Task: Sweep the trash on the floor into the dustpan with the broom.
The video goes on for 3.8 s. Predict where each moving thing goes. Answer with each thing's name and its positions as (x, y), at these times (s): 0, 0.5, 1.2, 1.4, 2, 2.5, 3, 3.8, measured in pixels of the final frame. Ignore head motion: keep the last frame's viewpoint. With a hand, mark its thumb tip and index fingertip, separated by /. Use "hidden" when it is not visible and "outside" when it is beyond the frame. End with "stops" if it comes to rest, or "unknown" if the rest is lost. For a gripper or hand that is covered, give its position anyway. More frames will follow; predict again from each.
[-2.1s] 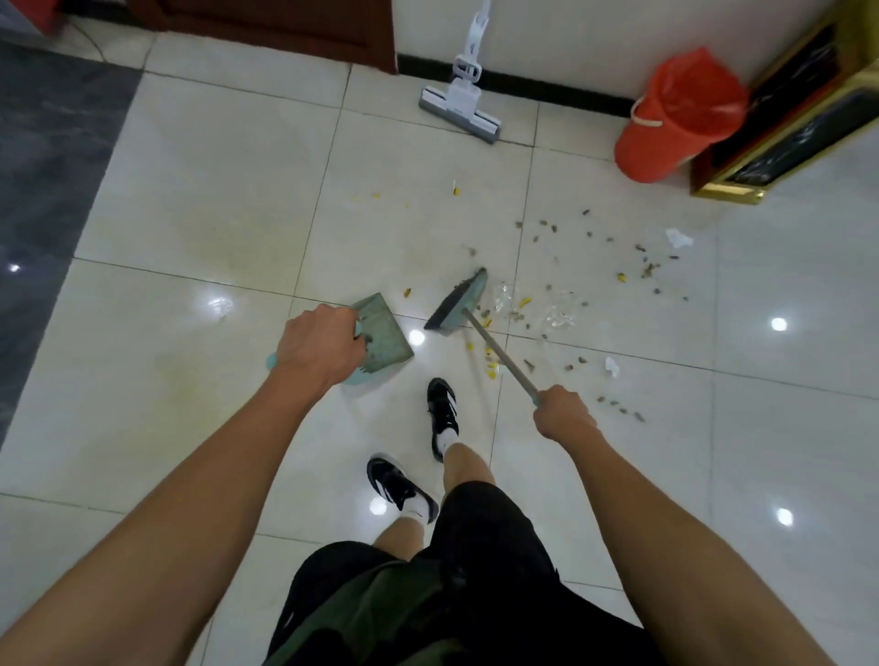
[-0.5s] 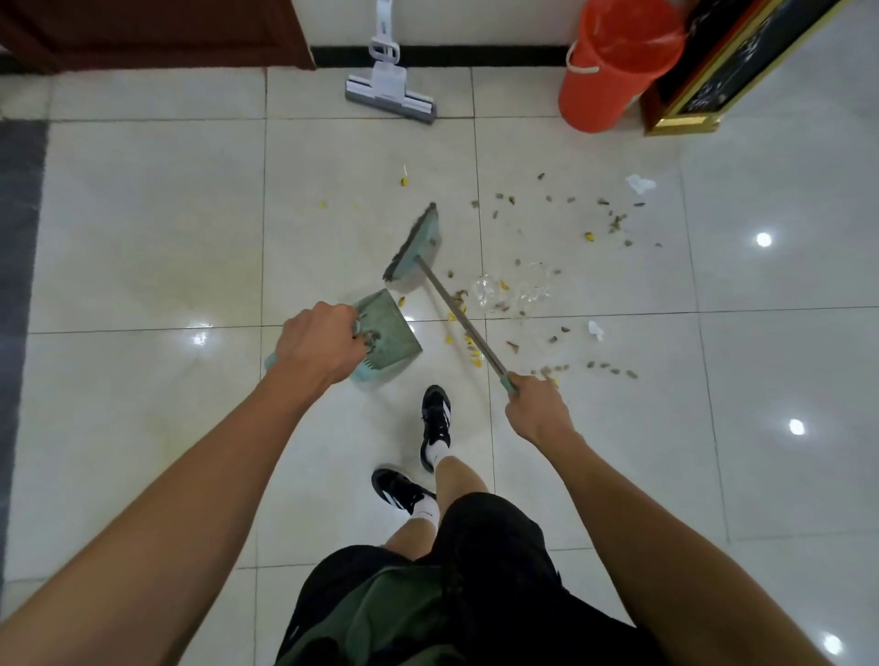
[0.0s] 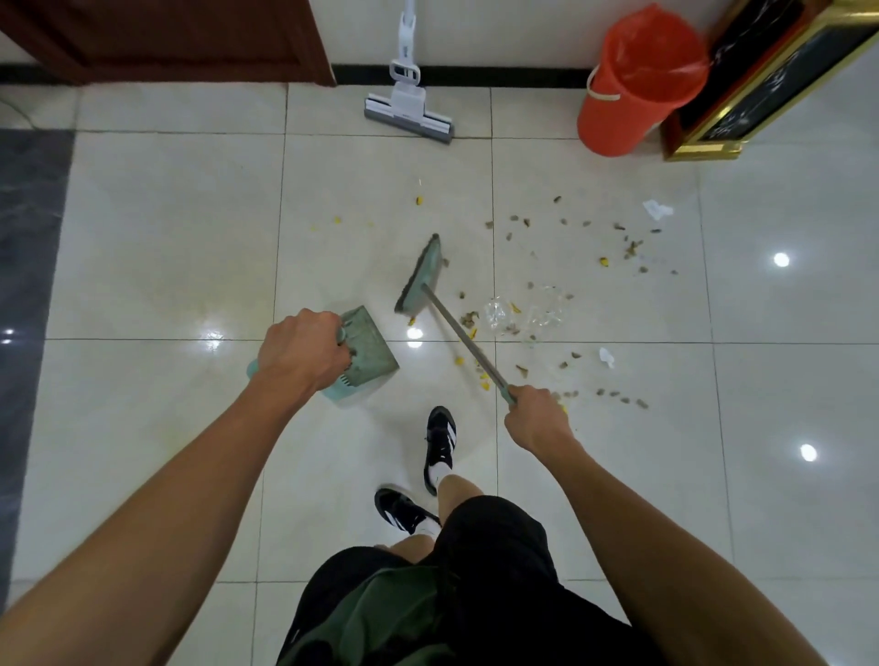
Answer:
green broom with metal handle: (437, 303) (344, 221) (239, 160) (264, 167) (398, 257) (443, 293) (354, 211) (340, 202)
green long-handled dustpan: (358, 352) (298, 288) (167, 184) (182, 179) (282, 248) (335, 299) (264, 250) (259, 203)
left hand: (336, 346)/(329, 345) (263, 289)/(258, 293) (129, 177)/(121, 186) (152, 176)/(147, 184) (257, 236)/(253, 238) (303, 272)/(297, 274) (236, 235)/(231, 238) (233, 195)/(235, 197)
right hand: (520, 411)/(511, 399) (446, 311)/(435, 314) (312, 230)/(311, 231) (332, 246)/(332, 243) (443, 351)/(448, 348) (475, 411)/(474, 397) (410, 314)/(405, 307) (375, 283)/(380, 281)

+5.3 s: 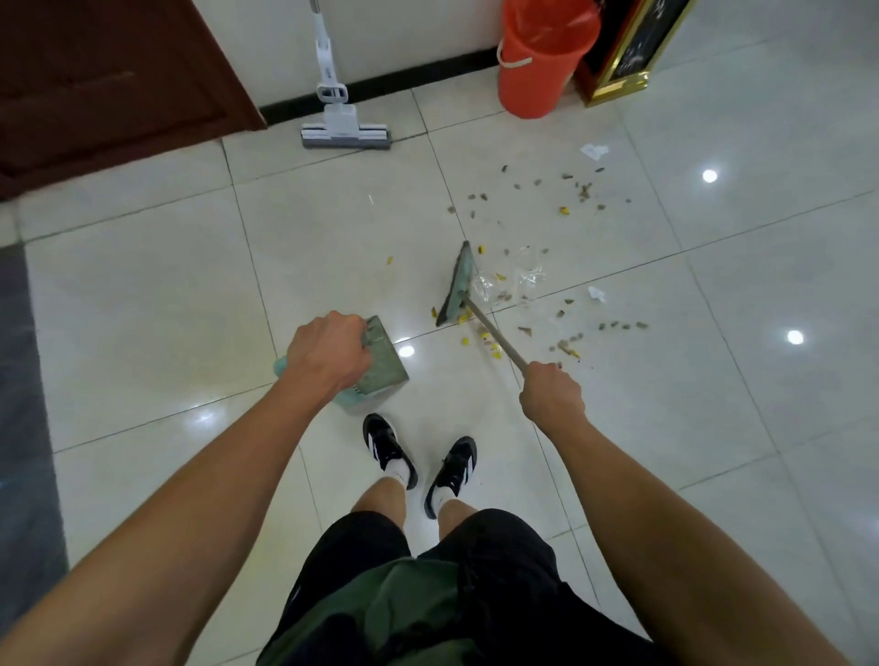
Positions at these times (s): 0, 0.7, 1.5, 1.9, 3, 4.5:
green broom with metal handle: (475, 312) (375, 233) (424, 238) (471, 244) (443, 77) (483, 95)
green long-handled dustpan: (376, 360) (301, 287) (317, 236) (375, 253) (374, 43) (418, 23)
left hand: (354, 348)/(352, 349) (274, 280)/(272, 282) (295, 227)/(297, 232) (355, 231)/(354, 228) (349, 43)/(350, 48) (398, 18)/(399, 22)
right hand: (538, 391)/(533, 383) (453, 320)/(447, 316) (467, 326)/(470, 323) (506, 350)/(503, 347) (451, 145)/(447, 151) (458, 192)/(461, 189)

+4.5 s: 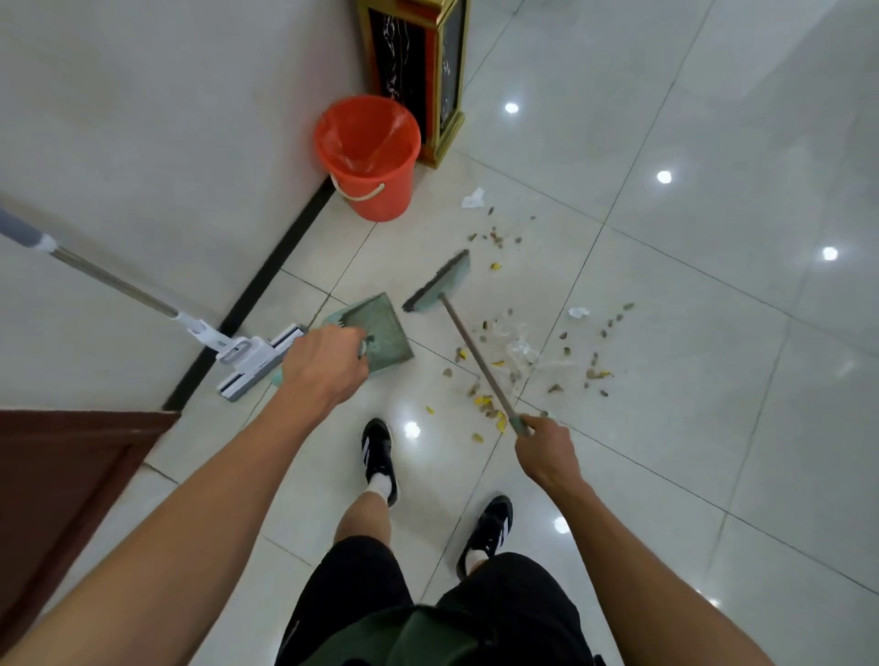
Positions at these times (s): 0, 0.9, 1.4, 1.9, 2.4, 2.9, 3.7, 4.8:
green broom with metal handle: (456, 320) (453, 182) (460, 179) (453, 241) (457, 328) (490, 436) (483, 235) (504, 156)
green long-handled dustpan: (375, 335) (377, 220) (394, 220) (386, 234) (374, 305) (403, 397) (401, 208) (442, 127)
left hand: (357, 350)/(354, 345) (359, 229)/(355, 231) (375, 226)/(370, 228) (361, 248)/(358, 248) (351, 317)/(348, 313) (380, 394)/(382, 381) (385, 208)/(381, 210) (415, 128)/(410, 131)
right hand: (526, 436)/(514, 420) (470, 260)/(467, 266) (475, 233)/(478, 232) (475, 335)/(471, 323) (480, 427)/(478, 418) (525, 534)/(517, 519) (494, 344)/(498, 328) (498, 237)/(504, 237)

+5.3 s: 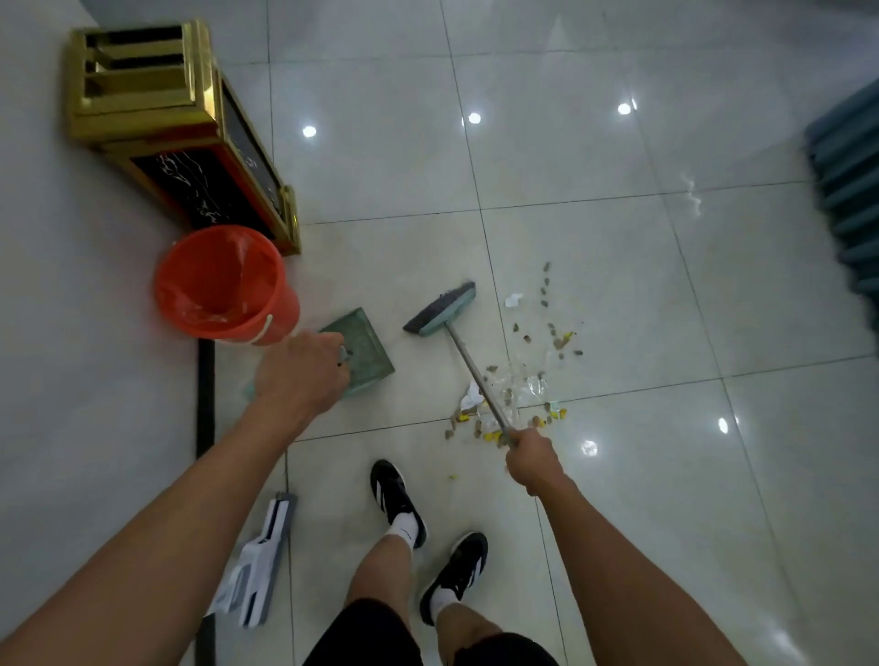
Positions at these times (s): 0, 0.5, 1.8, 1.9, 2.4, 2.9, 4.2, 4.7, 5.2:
green broom with metal handle: (457, 343) (544, 467) (571, 198) (570, 203) (551, 288) (539, 438) (626, 310) (594, 386) (577, 507)
green long-handled dustpan: (357, 353) (467, 460) (496, 204) (497, 201) (499, 235) (467, 388) (541, 272) (542, 321) (502, 484)
bits of peel, shell and paper trash: (510, 395) (530, 412) (509, 386) (509, 386) (509, 386) (517, 419) (516, 407) (516, 407) (515, 430)
left hand: (341, 355)/(335, 357) (444, 441)/(438, 437) (484, 199)/(483, 199) (482, 197)/(480, 198) (477, 235)/(475, 240) (440, 373)/(438, 370) (514, 266)/(509, 270) (516, 328)/(507, 330) (465, 494)/(467, 480)
right hand: (516, 453)/(507, 435) (607, 590)/(592, 558) (570, 273)/(579, 267) (571, 278)/(571, 268) (542, 389)/(537, 371) (550, 568)/(544, 532) (613, 403)/(613, 385) (572, 490)/(563, 465) (588, 636)/(570, 602)

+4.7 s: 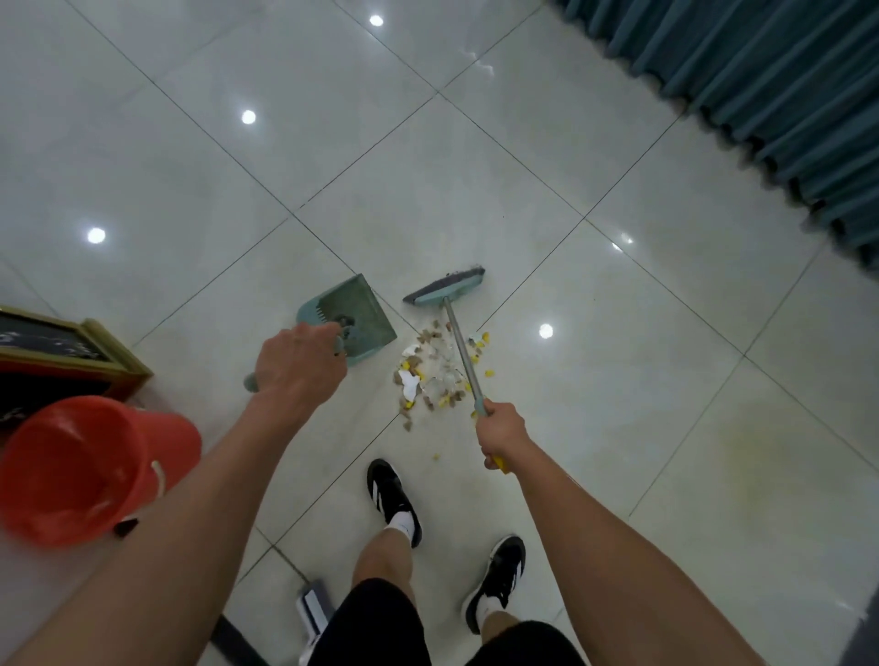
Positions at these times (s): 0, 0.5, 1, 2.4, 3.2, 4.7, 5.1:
green broom with metal handle: (455, 327) (499, 443) (431, 417) (495, 442) (526, 448) (579, 388) (590, 407)
green long-handled dustpan: (352, 320) (405, 495) (368, 526) (488, 549) (549, 606) (622, 474) (635, 491)
bits of peel, shell and paper trash: (438, 371) (454, 391) (442, 369) stops
left hand: (331, 344)/(328, 350) (375, 534)/(373, 516) (339, 556)/(333, 549) (487, 604)/(465, 592) (553, 658)/(532, 650) (627, 507)/(618, 510) (637, 518)/(623, 518)
right hand: (491, 428)/(477, 409) (570, 535)/(545, 517) (537, 494)/(517, 471) (611, 411)/(593, 411) (647, 378)/(624, 383) (668, 295)/(647, 300) (666, 311)/(642, 317)

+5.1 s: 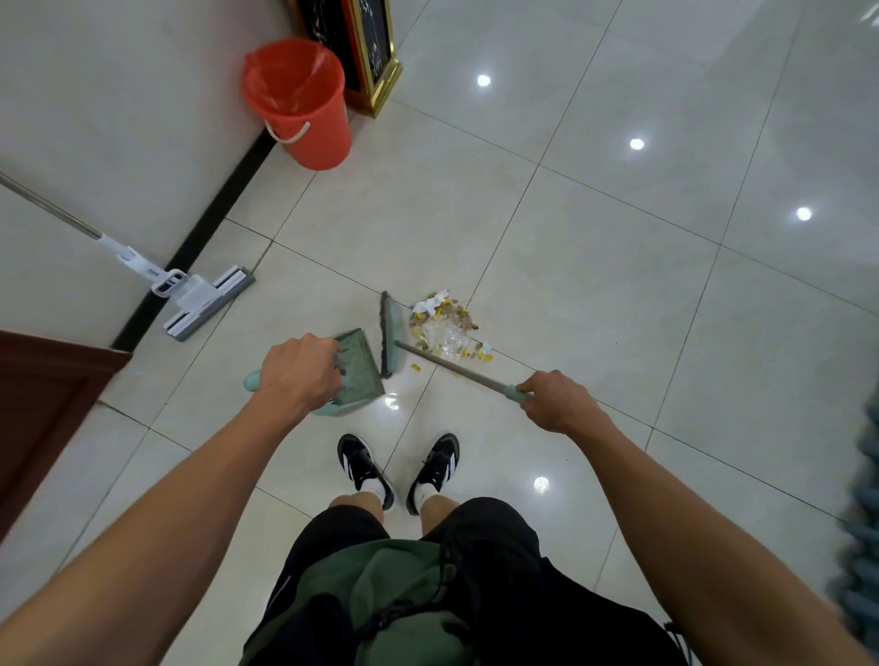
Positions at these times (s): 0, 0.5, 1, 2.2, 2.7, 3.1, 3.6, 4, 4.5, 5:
green broom with metal handle: (419, 353) (404, 343) (438, 327) (447, 318) (446, 264) (450, 274) (444, 310) (392, 321) (359, 325) (356, 308)
green long-handled dustpan: (349, 371) (339, 364) (347, 367) (369, 356) (351, 322) (342, 303) (337, 298) (331, 301) (314, 309) (299, 316)
bits of peel, shell and paper trash: (445, 328) (445, 328) (445, 328) (445, 328) (445, 328) (445, 328) (445, 328) (418, 333) (383, 331) (335, 314)
left hand: (326, 368)/(325, 363) (316, 369)/(314, 366) (322, 364)/(323, 361) (344, 350)/(340, 344) (322, 325)/(326, 315) (315, 308)/(317, 303) (303, 297)/(308, 293) (302, 302)/(304, 300) (290, 298)/(287, 301) (266, 310)/(268, 309)
right hand: (529, 398)/(519, 388) (512, 381)/(503, 375) (551, 377)/(544, 372) (554, 429)/(558, 428) (529, 434)/(530, 425) (477, 406)/(479, 393) (454, 409)/(453, 403) (411, 420)/(412, 412) (404, 429)/(409, 413) (422, 432)/(426, 406)

